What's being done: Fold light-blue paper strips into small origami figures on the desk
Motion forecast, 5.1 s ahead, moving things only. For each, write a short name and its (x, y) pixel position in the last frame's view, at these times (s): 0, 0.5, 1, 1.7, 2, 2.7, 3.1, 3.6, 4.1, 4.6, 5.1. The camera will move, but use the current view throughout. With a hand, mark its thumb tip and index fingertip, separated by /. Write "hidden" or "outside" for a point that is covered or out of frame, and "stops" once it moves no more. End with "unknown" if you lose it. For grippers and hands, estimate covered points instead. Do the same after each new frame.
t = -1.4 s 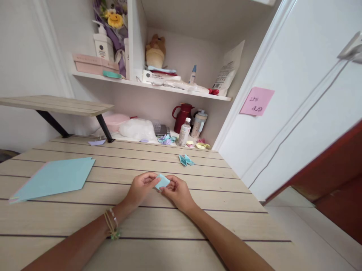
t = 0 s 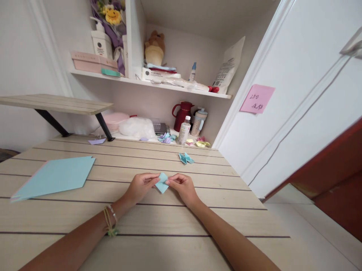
small light-blue origami figure: (162, 183) (162, 182) (164, 185) (165, 188) (159, 185) (159, 175) (163, 179) (166, 175) stops
left hand: (159, 180)/(162, 176) (159, 179)/(163, 175) (161, 184)/(164, 175) (163, 183)/(167, 179) (159, 177)/(159, 171) (161, 179)/(162, 177) (163, 183)/(160, 187) (161, 180)/(161, 184) (160, 178)/(161, 176) (159, 179)/(160, 181) (161, 181)/(165, 176)
right hand: (167, 184)/(168, 181) (170, 180)/(170, 177) (168, 180)/(167, 176) (167, 177)/(167, 179) (166, 180)/(165, 179) (166, 180)/(164, 181) (163, 182)/(164, 179) (170, 175)/(175, 180) stops

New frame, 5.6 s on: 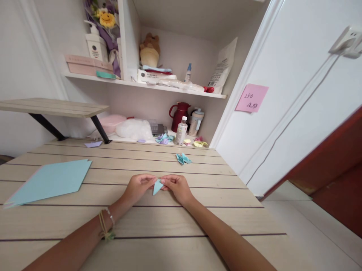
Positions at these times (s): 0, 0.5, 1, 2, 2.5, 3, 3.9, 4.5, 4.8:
small light-blue origami figure: (157, 186) (162, 187) (164, 182) (160, 176) (163, 181) (158, 183) stops
left hand: (157, 181)/(157, 180) (160, 187)/(162, 183) (162, 188)/(161, 186) (158, 180)/(156, 178) stops
right hand: (162, 181)/(161, 180) (166, 176)/(165, 172) (169, 173)/(168, 184) (165, 176)/(159, 176) (163, 186)/(163, 179) (163, 182)/(164, 177) (160, 186)/(161, 182) (163, 181)/(163, 181) (159, 186)/(159, 182)

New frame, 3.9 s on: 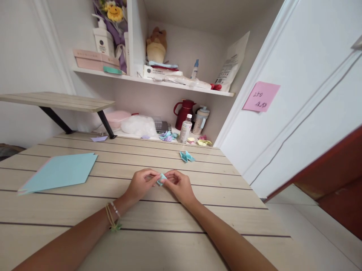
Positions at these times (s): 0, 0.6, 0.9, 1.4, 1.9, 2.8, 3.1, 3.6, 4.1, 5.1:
left hand: (161, 178)/(162, 178) (160, 175)/(161, 176) (161, 176)/(163, 177) (160, 176)/(162, 176) (160, 176)/(162, 175) (162, 178)/(164, 181) (158, 173)/(158, 174) (163, 179)/(165, 172) (165, 187)/(166, 179) (161, 175)/(161, 174)
right hand: (163, 181)/(165, 178) (167, 177)/(166, 177) (163, 181)/(162, 178) (164, 179)/(163, 177) (165, 178)/(165, 177) (167, 180)/(164, 181) (164, 182)/(162, 183) (169, 176)/(168, 177) (165, 181)/(163, 183) (166, 180)/(166, 176)

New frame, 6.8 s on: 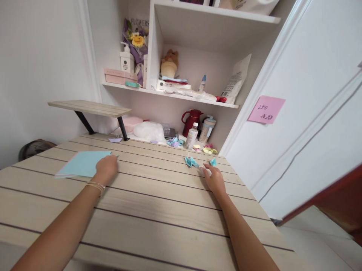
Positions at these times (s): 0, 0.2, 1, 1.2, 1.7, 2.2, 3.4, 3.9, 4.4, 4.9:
light-blue paper sheet: (86, 163) (140, 153) (170, 163) (171, 164) (169, 189) (165, 182) stops
left hand: (119, 164)/(119, 164) (138, 159)/(140, 154) (159, 176)/(158, 175) (160, 175)/(159, 172) (165, 189)/(167, 177) (161, 177)/(162, 168) (160, 189)/(164, 175) stops
right hand: (205, 170)/(204, 165) (196, 170)/(202, 158) (180, 177)/(182, 167) (182, 174)/(180, 171) (178, 187)/(177, 165) (170, 193)/(167, 177) (168, 194)/(165, 177) unknown

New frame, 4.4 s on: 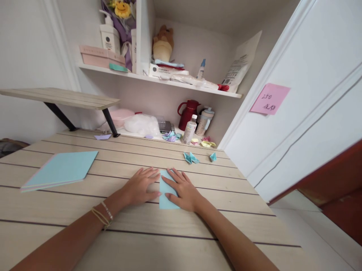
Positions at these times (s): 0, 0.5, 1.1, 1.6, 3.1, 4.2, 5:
left hand: (160, 195)/(163, 176) (160, 195)/(163, 176) (159, 194)/(163, 177) (164, 200)/(163, 174) (171, 193)/(170, 179) (177, 197)/(187, 184) (175, 195)/(184, 186)

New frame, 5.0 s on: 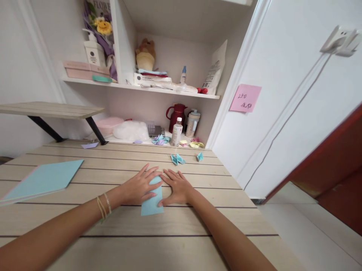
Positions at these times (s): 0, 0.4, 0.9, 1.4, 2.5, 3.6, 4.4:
light-blue paper sheet: (153, 196) (153, 199) (155, 198) (152, 197) (146, 189) (146, 199) (148, 195)
left hand: (156, 197)/(165, 187) (155, 199)/(165, 188) (155, 215)/(167, 205) (151, 238)/(167, 223) (143, 207)/(153, 196) (143, 192)/(145, 189) (142, 187)/(145, 185)
right hand: (163, 207)/(160, 175) (163, 204)/(161, 175) (165, 214)/(160, 179) (165, 187)/(160, 180) (155, 206)/(156, 197) (153, 190)/(155, 182) (155, 186)/(157, 186)

